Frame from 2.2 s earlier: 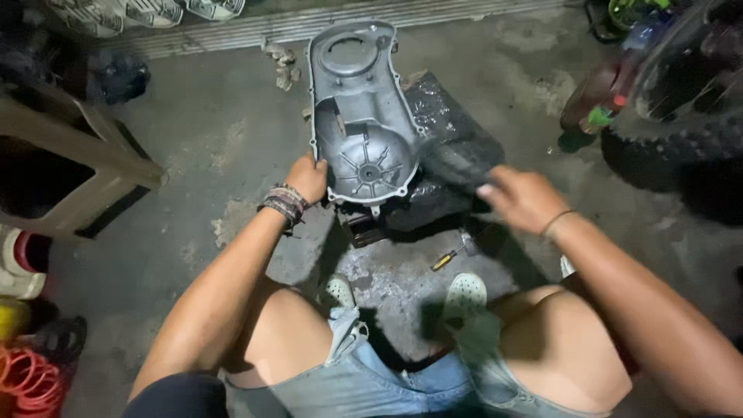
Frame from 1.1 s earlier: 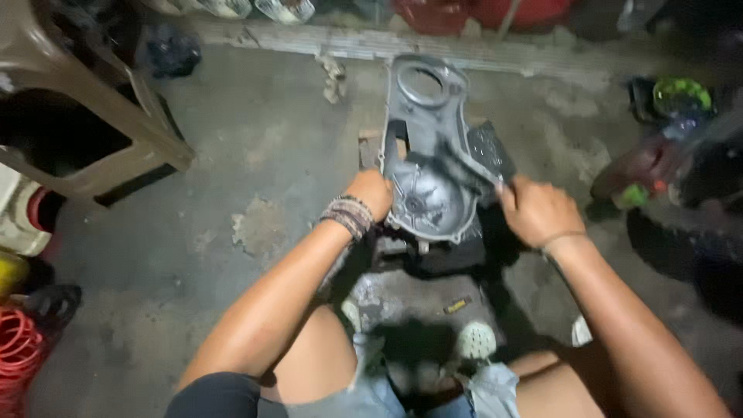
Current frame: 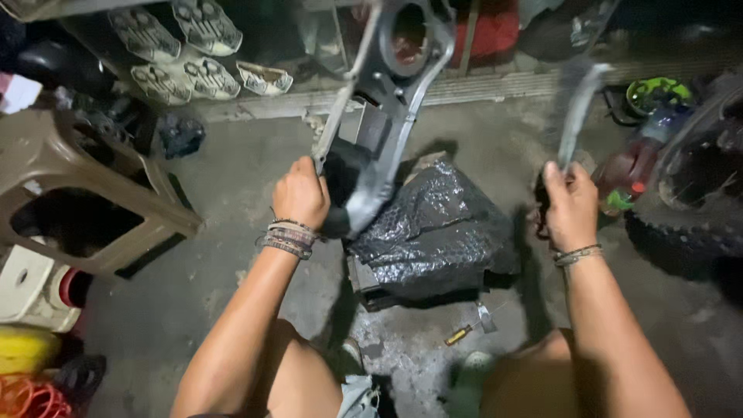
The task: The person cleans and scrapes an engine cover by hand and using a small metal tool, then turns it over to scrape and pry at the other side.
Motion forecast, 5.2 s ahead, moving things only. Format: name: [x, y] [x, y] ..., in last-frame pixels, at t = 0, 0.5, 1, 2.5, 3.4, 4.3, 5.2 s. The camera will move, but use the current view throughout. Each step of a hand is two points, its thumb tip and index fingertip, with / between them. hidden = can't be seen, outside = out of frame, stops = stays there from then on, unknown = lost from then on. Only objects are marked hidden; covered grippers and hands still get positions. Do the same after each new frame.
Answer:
silver metal engine cover: [383, 110] [451, 185] [443, 209] [421, 225] [423, 230] [424, 230] [412, 219]
wire brush with red handle: [571, 142] [580, 178] [584, 187] [465, 282] [456, 272] [386, 253] [387, 223]
left hand: [321, 179]/[311, 176] [355, 200]/[365, 181] [358, 209]/[362, 198] [418, 253]/[419, 225] [419, 249]/[416, 241] [347, 211]/[337, 192] [338, 209]/[325, 195]
right hand: [550, 168]/[553, 179] [573, 158]/[560, 174] [561, 217]/[573, 215] [476, 303]/[461, 323] [450, 293]/[449, 301] [393, 259]/[386, 269] [388, 245]/[382, 258]

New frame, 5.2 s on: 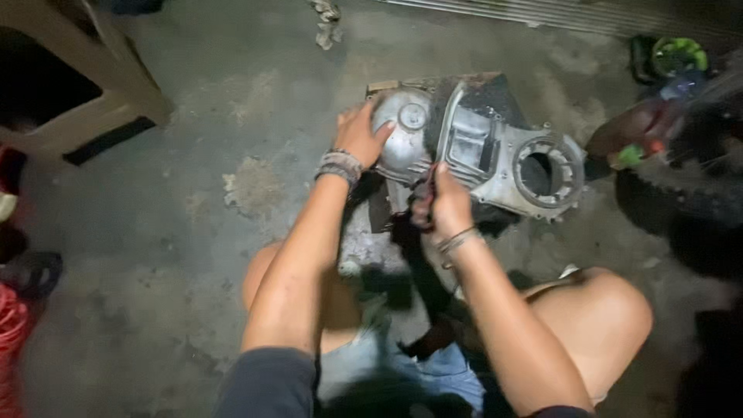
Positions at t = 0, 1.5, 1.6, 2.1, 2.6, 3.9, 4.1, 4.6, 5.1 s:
silver metal engine cover: [474, 151] [464, 154] [459, 152] [466, 158] [467, 160] [459, 153] [458, 156] [454, 147] [456, 166]
wire brush with red handle: [441, 151] [462, 143] [489, 146] [513, 84] [429, 87] [389, 72] [366, 108] [377, 102] [361, 118]
left hand: [392, 126]/[371, 106] [369, 133]/[372, 147] [369, 133]/[370, 149] [363, 144]/[378, 158] [372, 150]/[359, 155] [364, 160]/[370, 158] [372, 169]/[375, 166] [393, 171]/[387, 175] [396, 169]/[382, 175]
right hand: [440, 175]/[427, 188] [485, 156]/[511, 167] [505, 157]/[531, 164] [530, 102]/[547, 115] [451, 60]/[482, 66] [389, 45]/[418, 36] [363, 67]/[391, 58] [373, 71]/[401, 58] [364, 84]/[386, 83]

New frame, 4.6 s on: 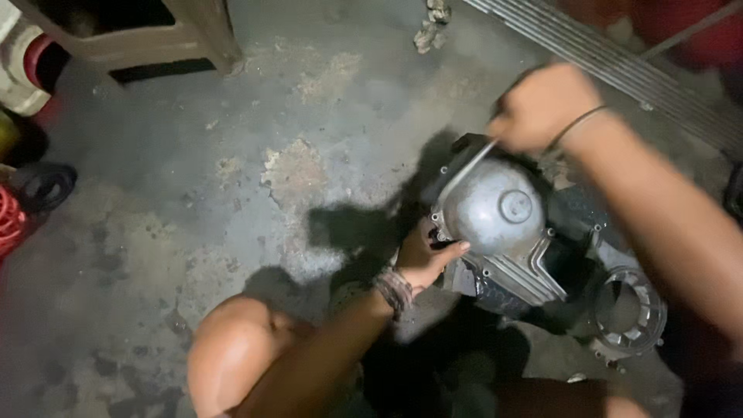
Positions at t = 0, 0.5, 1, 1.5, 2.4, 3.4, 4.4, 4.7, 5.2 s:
silver metal engine cover: [548, 253] [539, 275] [534, 285] [545, 260] [537, 280] [543, 262] [552, 261] [556, 257] [552, 263]
wire brush with red handle: [476, 160] [457, 181] [441, 188] [464, 169] [455, 175] [497, 150] [547, 158] [518, 145] [464, 160]
left hand: [466, 249]/[453, 242] [469, 245]/[448, 239] [466, 251]/[442, 237] [464, 234]/[451, 232] [444, 241]/[441, 237] [464, 228]/[446, 227] [454, 227]/[442, 222] [455, 230]/[441, 234] [462, 228]/[448, 231]
right hand: [488, 128]/[523, 123] [478, 148]/[502, 154] [455, 169]/[479, 168] [516, 178]/[520, 169] [479, 175]/[481, 190] [521, 147]/[538, 150] [554, 168]/[578, 169] [550, 149]/[566, 154] [503, 148]/[532, 160]

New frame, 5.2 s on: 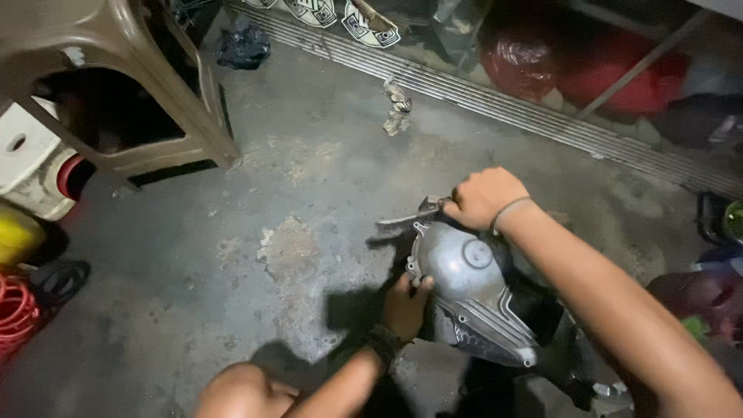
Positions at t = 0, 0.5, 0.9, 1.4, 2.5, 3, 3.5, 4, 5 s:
silver metal engine cover: [511, 296] [516, 300] [499, 307] [536, 328] [558, 337] [538, 320] [541, 315] [544, 322] [539, 326]
wire brush with red handle: [424, 214] [459, 206] [418, 235] [444, 245] hidden [484, 358] [505, 362] [542, 395] [561, 388]
left hand: [434, 274]/[425, 280] [435, 279]/[429, 280] [426, 287]/[425, 279] [369, 283]/[354, 281] [486, 275]/[486, 236] [465, 277]/[475, 234] [469, 279]/[481, 230] [481, 268]/[485, 228] [480, 275]/[477, 228]
right hand: [453, 200]/[481, 207] [471, 199]/[506, 205] [435, 233]/[468, 232] [475, 263]/[481, 265] [402, 309]/[408, 317] [500, 380]/[523, 380] [519, 397]/[537, 385] outside/[563, 413] [597, 416]/[614, 403]

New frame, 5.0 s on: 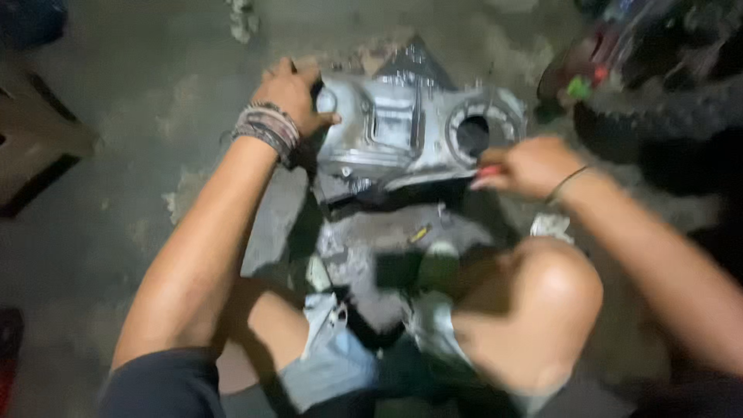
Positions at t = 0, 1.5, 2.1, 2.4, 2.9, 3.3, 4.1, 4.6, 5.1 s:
silver metal engine cover: [401, 128] [394, 123] [403, 112] [405, 110] [401, 116] [395, 110] stops
wire brush with red handle: [453, 176] [436, 145] [497, 150] [518, 146] [505, 150] [531, 139] [482, 145] [525, 146] [511, 141]
left hand: [338, 112]/[317, 67] [415, 151]/[399, 145] [416, 146]/[401, 145] [416, 142]/[403, 146] [417, 144]/[402, 146] [409, 147]/[400, 147] [415, 143]/[403, 143] [412, 145]/[401, 144] [407, 148]/[400, 146]
right hand: [482, 181]/[498, 165] [452, 175]/[450, 177] [531, 153]/[531, 157] [542, 143]/[568, 149] [532, 124]/[579, 129] [548, 133]/[594, 132] [508, 137]/[556, 137] [536, 136]/[586, 147] [535, 141]/[576, 142]

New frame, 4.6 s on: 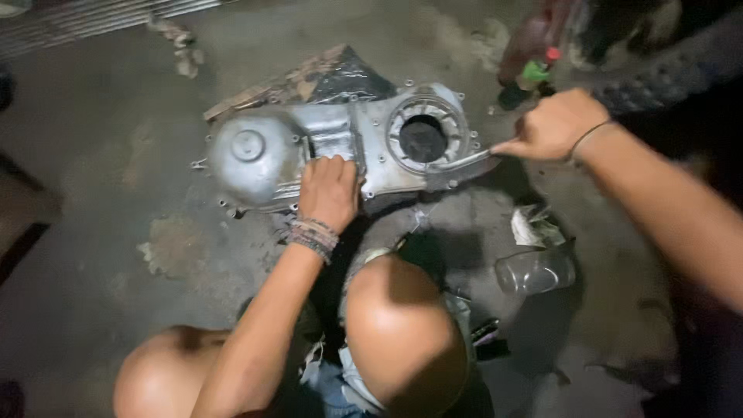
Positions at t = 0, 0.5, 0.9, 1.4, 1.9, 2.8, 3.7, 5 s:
wire brush with red handle: [474, 159] [459, 155] [450, 188] [445, 157] [480, 147] [477, 154] stops
right hand: [482, 148]/[535, 152] [482, 154]/[525, 147] [470, 167]/[508, 160] [468, 153]/[517, 138] [493, 140]/[542, 124] [491, 166]/[483, 183] [472, 174]/[462, 192] [474, 163]/[476, 173]

